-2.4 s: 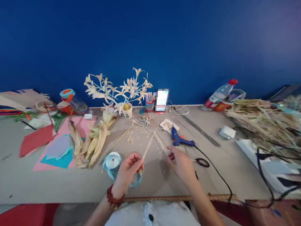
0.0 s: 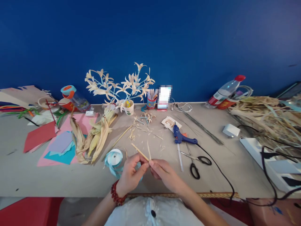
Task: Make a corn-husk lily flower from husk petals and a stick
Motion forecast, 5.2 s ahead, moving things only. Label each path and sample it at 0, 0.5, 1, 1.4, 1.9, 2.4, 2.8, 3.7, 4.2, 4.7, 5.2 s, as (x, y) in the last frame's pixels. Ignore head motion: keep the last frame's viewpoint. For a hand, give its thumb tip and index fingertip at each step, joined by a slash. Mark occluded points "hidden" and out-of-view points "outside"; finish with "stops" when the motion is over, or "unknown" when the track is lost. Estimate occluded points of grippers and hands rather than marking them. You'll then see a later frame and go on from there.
narrow pale corn-husk petal strip: (149, 153) (159, 148) (153, 150) (156, 150) (150, 162) (156, 150) (150, 156) (154, 162) (152, 150) (156, 149) (159, 153)
thin wooden stick: (149, 161) (150, 159) (149, 160) (152, 160) (153, 160) (154, 161) (151, 161) (160, 157) (172, 152) (163, 151) (170, 149)
left hand: (147, 163)/(147, 167) (147, 160)/(147, 164) (147, 161)/(147, 165) (148, 161)/(146, 165) (146, 162)/(144, 167) (144, 160)/(142, 164) (144, 163)/(143, 167) (144, 164)/(142, 169) (144, 159)/(142, 163) (146, 162)/(151, 163) (146, 163)/(152, 163)
right hand: (150, 161)/(156, 175) (150, 161)/(150, 170) (149, 160)/(151, 172) (153, 157)/(158, 173) (154, 158)/(161, 173) (154, 159)/(157, 172) (153, 158)/(160, 173) (160, 156)/(169, 171) (165, 152)/(168, 160) (153, 156)/(155, 158) (159, 151)/(162, 154)

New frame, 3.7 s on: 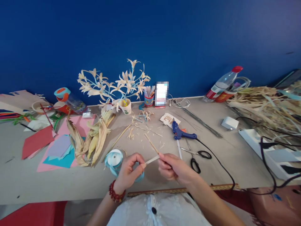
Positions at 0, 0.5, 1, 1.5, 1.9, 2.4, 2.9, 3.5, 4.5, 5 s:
narrow pale corn-husk petal strip: (153, 159) (151, 148) (155, 147) (158, 151) (161, 150) (162, 149) (162, 149) (160, 148) (153, 148) (151, 163)
thin wooden stick: (159, 154) (171, 148) (162, 148) (169, 146) (169, 147) (168, 149) (169, 145) (176, 150) (151, 159) (153, 163)
left hand: (144, 163)/(142, 168) (143, 158)/(142, 162) (146, 160)/(151, 161) (146, 162)/(152, 161) (146, 163)/(152, 161) (153, 155)/(152, 160) (149, 157)/(150, 163) (144, 153)/(146, 157) (148, 158)/(149, 163) (147, 161)/(148, 164)
right hand: (159, 153)/(169, 168) (165, 150)/(167, 157) (153, 154)/(155, 155) (158, 148)/(161, 151) (158, 151)/(160, 156) (156, 153)/(158, 158) (158, 150)/(161, 157) (169, 146)/(167, 147) (151, 155)/(158, 170) (153, 159)/(162, 175)

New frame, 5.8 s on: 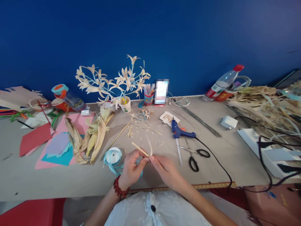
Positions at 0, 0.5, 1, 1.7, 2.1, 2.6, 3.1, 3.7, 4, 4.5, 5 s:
narrow pale corn-husk petal strip: (151, 151) (153, 159) (156, 147) (150, 159) (157, 156) (143, 144) (150, 145) (139, 142) (142, 142) (137, 138) (138, 141)
thin wooden stick: (149, 157) (158, 159) (165, 150) (154, 158) (177, 155) (166, 143) (160, 149) stops
black-handled scissors: (191, 151) (191, 151) (191, 151) (191, 151) (191, 151) (191, 151) (191, 151) (194, 154) (197, 159) (194, 163) (153, 165)
left hand: (148, 159)/(147, 162) (145, 157)/(145, 160) (141, 153)/(142, 157) (143, 158)/(145, 160) (140, 155)/(140, 159) (136, 151)/(136, 153) (146, 156)/(145, 154) (141, 153)/(140, 152) (144, 152)/(142, 152) (140, 145)/(138, 146) (140, 142)/(138, 145)
right hand: (151, 157)/(154, 172) (159, 156)/(169, 172) (166, 151)/(168, 163) (154, 155)/(162, 169) (175, 151)/(184, 168) (167, 149)/(163, 142) (150, 156)/(150, 159) (190, 158)/(196, 152) (204, 170)/(203, 164) (201, 174)/(197, 170) (158, 179)/(157, 173)

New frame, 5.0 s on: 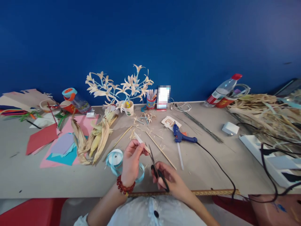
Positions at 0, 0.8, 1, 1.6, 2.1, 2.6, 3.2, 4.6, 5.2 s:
narrow pale corn-husk petal strip: (141, 143) (141, 141) (141, 141) (144, 146) (152, 160) (148, 148) (147, 152) (147, 152) (153, 160)
black-handled scissors: (155, 166) (156, 164) (158, 162) (169, 151) (163, 157) (155, 160) (153, 159) (155, 163) (171, 153)
left hand: (143, 144)/(141, 146) (145, 143)/(143, 146) (145, 144)/(143, 147) (148, 151)/(146, 152) (154, 163)/(158, 162) (147, 147)/(148, 148) (148, 149)/(149, 152) (148, 151)/(147, 155) (153, 157)/(152, 161)
right hand: (160, 179)/(159, 175) (158, 172)/(159, 174) (159, 167)/(160, 172) (156, 158)/(159, 154) (159, 166)/(163, 159) (152, 170)/(157, 169) (150, 168)/(155, 168) (156, 175)/(160, 173) (158, 164)/(162, 156)

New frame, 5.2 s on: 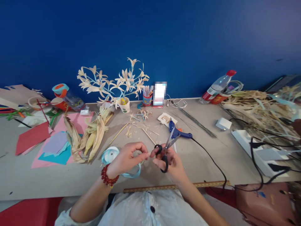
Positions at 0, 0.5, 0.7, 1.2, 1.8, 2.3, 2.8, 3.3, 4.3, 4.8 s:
narrow pale corn-husk petal strip: (149, 156) (151, 153) (150, 146) (146, 143) (142, 140) (142, 139) (141, 138) (141, 138) (143, 133) (143, 133)
black-handled scissors: (166, 149) (170, 147) (173, 147) (169, 148) (153, 158) stops
left hand: (149, 153)/(148, 158) (146, 144)/(147, 143) (149, 150)/(149, 152) (150, 151)/(150, 154) (147, 145)/(146, 149) (146, 145)/(145, 149) (146, 144)/(145, 149) (146, 144)/(145, 150) (147, 146)/(146, 151) (147, 147)/(146, 153)
right hand: (153, 160)/(157, 152) (157, 156)/(162, 150) (158, 153)/(163, 149) (156, 152)/(160, 150) (151, 169)/(156, 167) (149, 168)/(156, 167) (150, 167)/(157, 168) stops

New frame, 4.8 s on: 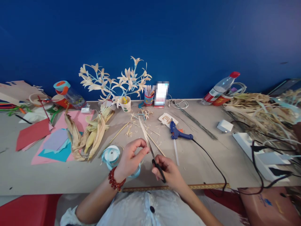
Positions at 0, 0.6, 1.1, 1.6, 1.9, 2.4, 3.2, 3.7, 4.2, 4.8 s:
narrow pale corn-husk petal strip: (144, 132) (143, 133) (143, 133) (143, 134) (142, 136) (142, 138) (142, 138) (142, 138) (146, 143) (151, 147)
left hand: (148, 147)/(147, 153) (147, 148)/(146, 154) (147, 148)/(145, 154) (146, 148)/(144, 155) (147, 150)/(145, 156) (147, 152)/(145, 157) (147, 154)/(145, 158) (147, 154)/(144, 159) (148, 154)/(146, 158) (150, 157)/(147, 163)
right hand: (151, 169)/(159, 169) (152, 170)/(159, 170) (151, 170)/(160, 170) (150, 171)/(161, 170) (151, 172)/(160, 171) (152, 172)/(158, 171) (152, 173)/(159, 171) (152, 173)/(159, 171) (155, 176)/(158, 174) (156, 174)/(159, 175)

